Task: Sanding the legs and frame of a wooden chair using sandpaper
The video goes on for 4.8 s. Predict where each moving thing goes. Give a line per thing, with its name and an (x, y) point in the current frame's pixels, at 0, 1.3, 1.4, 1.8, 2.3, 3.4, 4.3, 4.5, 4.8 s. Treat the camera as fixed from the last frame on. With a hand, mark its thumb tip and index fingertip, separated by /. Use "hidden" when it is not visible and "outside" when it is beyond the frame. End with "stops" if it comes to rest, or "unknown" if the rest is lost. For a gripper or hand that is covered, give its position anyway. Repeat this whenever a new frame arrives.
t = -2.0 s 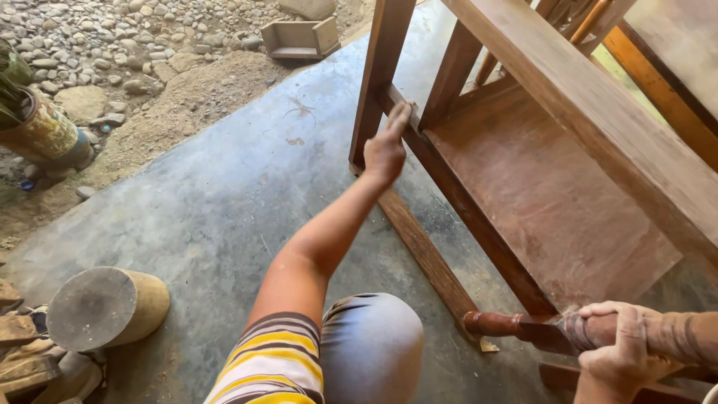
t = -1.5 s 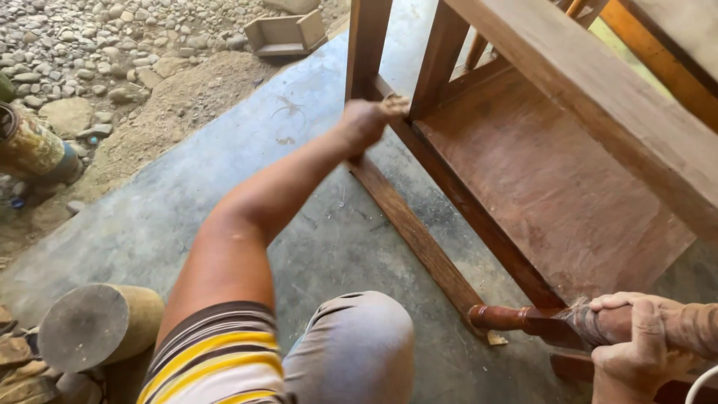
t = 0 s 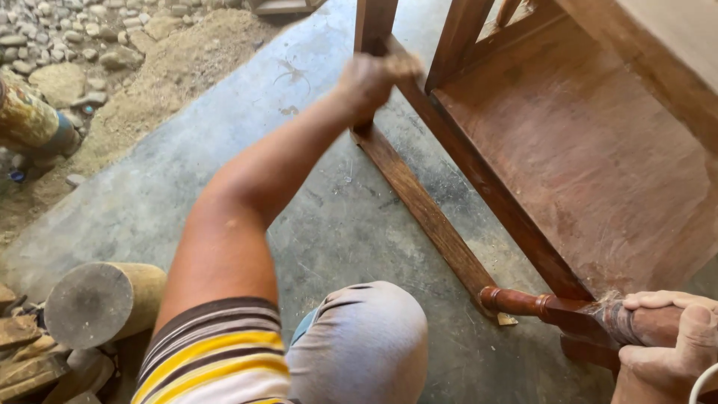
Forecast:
wooden chair: (567, 146) (575, 150) (571, 148) (582, 161) (566, 149) (580, 143) (579, 134) (583, 131) (579, 136)
piece of sandpaper: (404, 66) (410, 57) (417, 77) (407, 52) (405, 71) (421, 103) (417, 92) (386, 55) (398, 79)
left hand: (389, 67)/(418, 58) (405, 59)/(421, 55) (411, 74)/(422, 84) (402, 60)/(418, 58) (402, 78)/(419, 68) (442, 110)/(419, 87) (434, 93)/(410, 72) (407, 63)/(392, 51) (418, 91)/(406, 76)
right hand: (628, 349)/(646, 308) (691, 322)/(650, 325) (683, 317)/(650, 329) (669, 307)/outside (655, 300)/outside (696, 320)/(661, 324) (691, 310)/(659, 317) (679, 320)/(666, 332) (680, 340)/(671, 339)

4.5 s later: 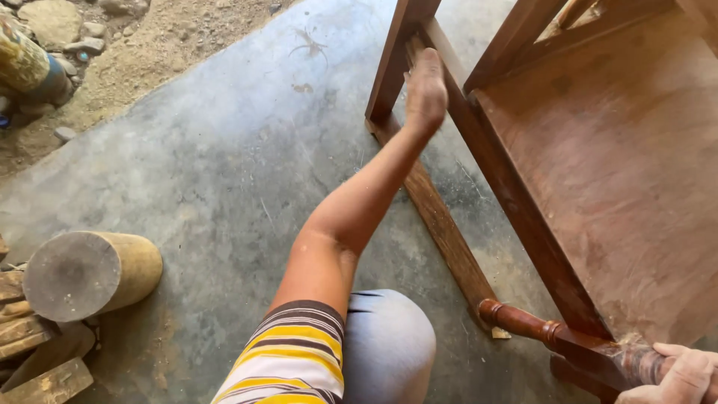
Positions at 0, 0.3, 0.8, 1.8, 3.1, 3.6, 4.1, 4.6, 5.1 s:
wooden chair: (606, 157) (598, 161) (596, 160) (594, 157) (612, 159) (601, 144) (597, 147) (599, 133) (605, 128)
piece of sandpaper: (416, 49) (425, 78) (423, 71) (467, 112) (414, 53) (429, 70) (451, 86) (473, 121) (512, 176)
left hand: (439, 62)/(421, 45) (447, 95)/(433, 75) (451, 101)/(427, 69) (497, 156)/(475, 112) (442, 72)/(418, 47) (460, 98)/(437, 68) (479, 106)/(455, 76) (512, 152)/(492, 119) (532, 206)/(516, 157)
right hand: (677, 360)/(663, 371) (672, 378)/(663, 375) (693, 369)/(658, 371) (696, 368)/(667, 372) (662, 376)/(658, 359) (658, 377)/(652, 354) (642, 335)/(628, 319) (613, 292)/(613, 291) (616, 286)/(617, 287)

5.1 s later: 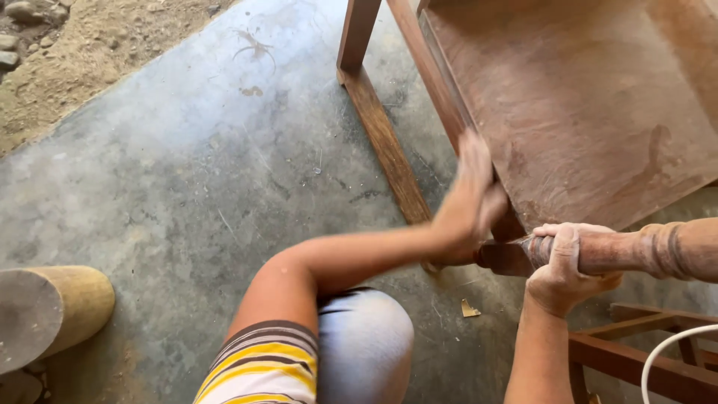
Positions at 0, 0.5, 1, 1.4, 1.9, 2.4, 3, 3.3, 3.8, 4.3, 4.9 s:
wooden chair: (550, 88) (547, 97) (554, 105) (552, 108) (553, 108) (551, 106) (546, 103) (542, 102) (548, 106) (546, 100) (545, 99)
piece of sandpaper: (472, 143) (449, 136) (481, 172) (495, 215) (482, 166) (501, 216) (511, 226) (492, 200) (471, 154) (488, 184) (471, 105)
left hand: (493, 169)/(474, 125) (472, 165)/(452, 132) (489, 216)/(485, 172) (489, 246)/(511, 222) (487, 198)/(496, 165) (481, 250)/(512, 240) (479, 252)/(517, 236) (478, 246)/(500, 212) (472, 199)/(478, 160) (491, 219)/(495, 175) (479, 145)/(489, 112)
right hand: (573, 231)/(574, 231) (570, 236)/(563, 237) (574, 234)/(574, 236) (571, 234)/(563, 236) (574, 233)/(569, 238) (574, 238)/(577, 236) (576, 236)/(560, 230) (568, 235)/(551, 234) (577, 240)/(559, 237) (577, 236)/(564, 233) (575, 235)/(566, 234)

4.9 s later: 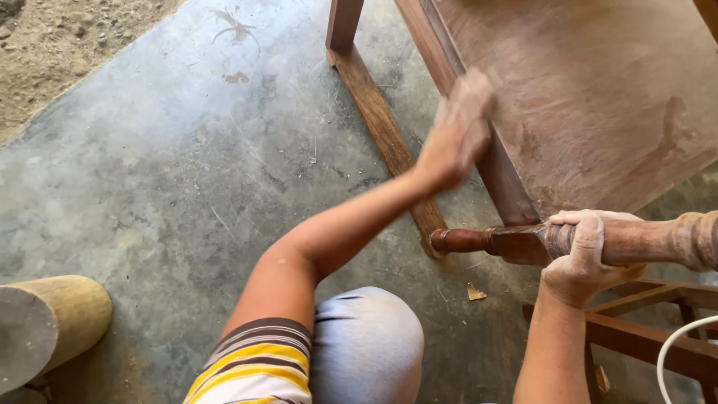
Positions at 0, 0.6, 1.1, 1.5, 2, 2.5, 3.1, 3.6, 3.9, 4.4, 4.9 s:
piece of sandpaper: (478, 82) (423, 0) (416, 7) (418, 30) (507, 199) (520, 191) (509, 208) (485, 133) (522, 211) (534, 228) (548, 223)
left hand: (487, 127)/(498, 89) (449, 7)/outside (449, 23)/(419, 4) (442, 42)/(418, 29) (493, 239)/(518, 210) (494, 226)/(529, 216) (486, 242)/(516, 224) (484, 169)/(492, 134) (504, 234)/(517, 207) (510, 238)/(534, 224) (521, 240)/(547, 223)
right hand: (595, 223)/(585, 222) (596, 224)/(571, 224) (599, 224)/(572, 218) (598, 223)/(573, 214) (595, 221)/(575, 218) (594, 224)/(571, 222) (594, 229)/(576, 222) (595, 225)/(570, 220) (608, 229)/(598, 229) (606, 227)/(604, 218) (590, 225)/(595, 219)

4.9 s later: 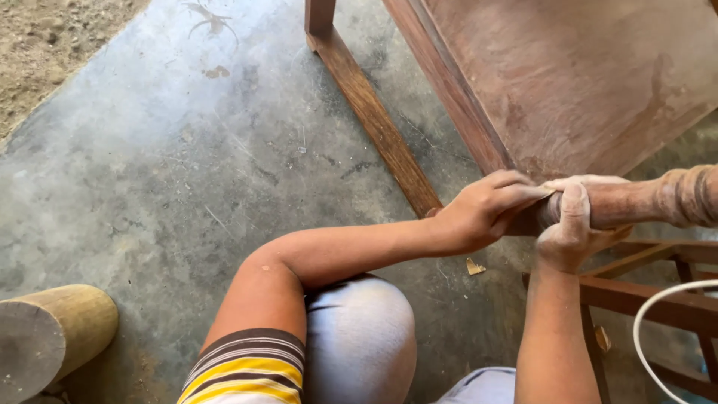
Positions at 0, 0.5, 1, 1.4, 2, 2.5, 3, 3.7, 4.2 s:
wooden chair: (547, 47) (570, 46) (553, 46) (498, 13) (485, 9) (481, 15) (488, 16) (475, 7) (472, 19)
piece of sandpaper: (538, 193) (539, 201) (418, 156) (412, 179) (422, 160) (425, 156) (442, 145) (441, 133) (408, 166)
left hand: (512, 213)/(538, 193) (509, 216)/(543, 196) (424, 176)/(428, 147) (416, 201)/(422, 169) (434, 216)/(437, 162) (432, 217)/(437, 164) (451, 211)/(452, 153) (451, 209)/(450, 147) (431, 212)/(425, 165)
right hand: (581, 191)/(585, 186) (586, 202)/(583, 186) (529, 171)/(539, 170) (448, 124)/(473, 116) (539, 161)/(466, 113) (552, 163)/(463, 126) (562, 157)/(471, 119) (544, 152)/(468, 118) (539, 151)/(464, 119)

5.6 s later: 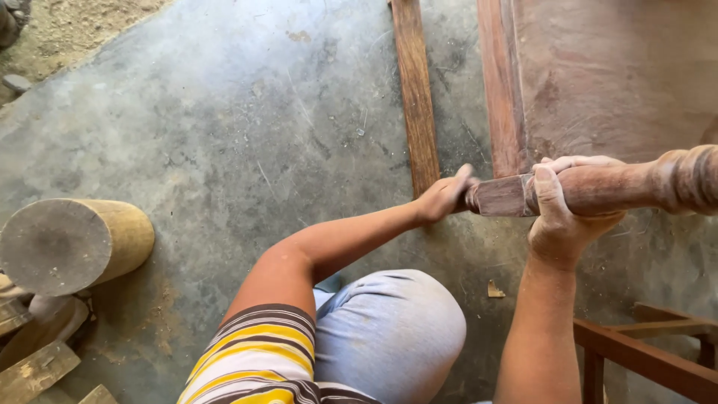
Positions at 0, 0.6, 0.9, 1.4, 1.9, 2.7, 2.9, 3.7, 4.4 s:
wooden chair: (589, 62) (599, 64) (598, 73) (601, 74) (594, 74) (592, 77) (596, 77) (589, 79) (605, 96)
piece of sandpaper: (463, 189) (453, 189) (455, 192) (468, 185) (443, 193) (467, 187) (437, 193) (471, 188) (455, 191)
left hand: (464, 167)/(486, 191) (453, 183)/(474, 177) (454, 186)/(478, 179) (452, 199)/(468, 180) (445, 211)/(453, 189) (455, 200)/(473, 184) (440, 203)/(444, 186) (471, 158)/(504, 193) (463, 165)/(481, 196)
right hand: (547, 169)/(587, 163) (553, 168)/(589, 161) (547, 166)/(578, 161) (556, 165)/(585, 161) (558, 164)/(586, 161) (561, 166)/(591, 163) (563, 169)/(591, 164) (552, 164)/(583, 163) (547, 159)/(583, 164)

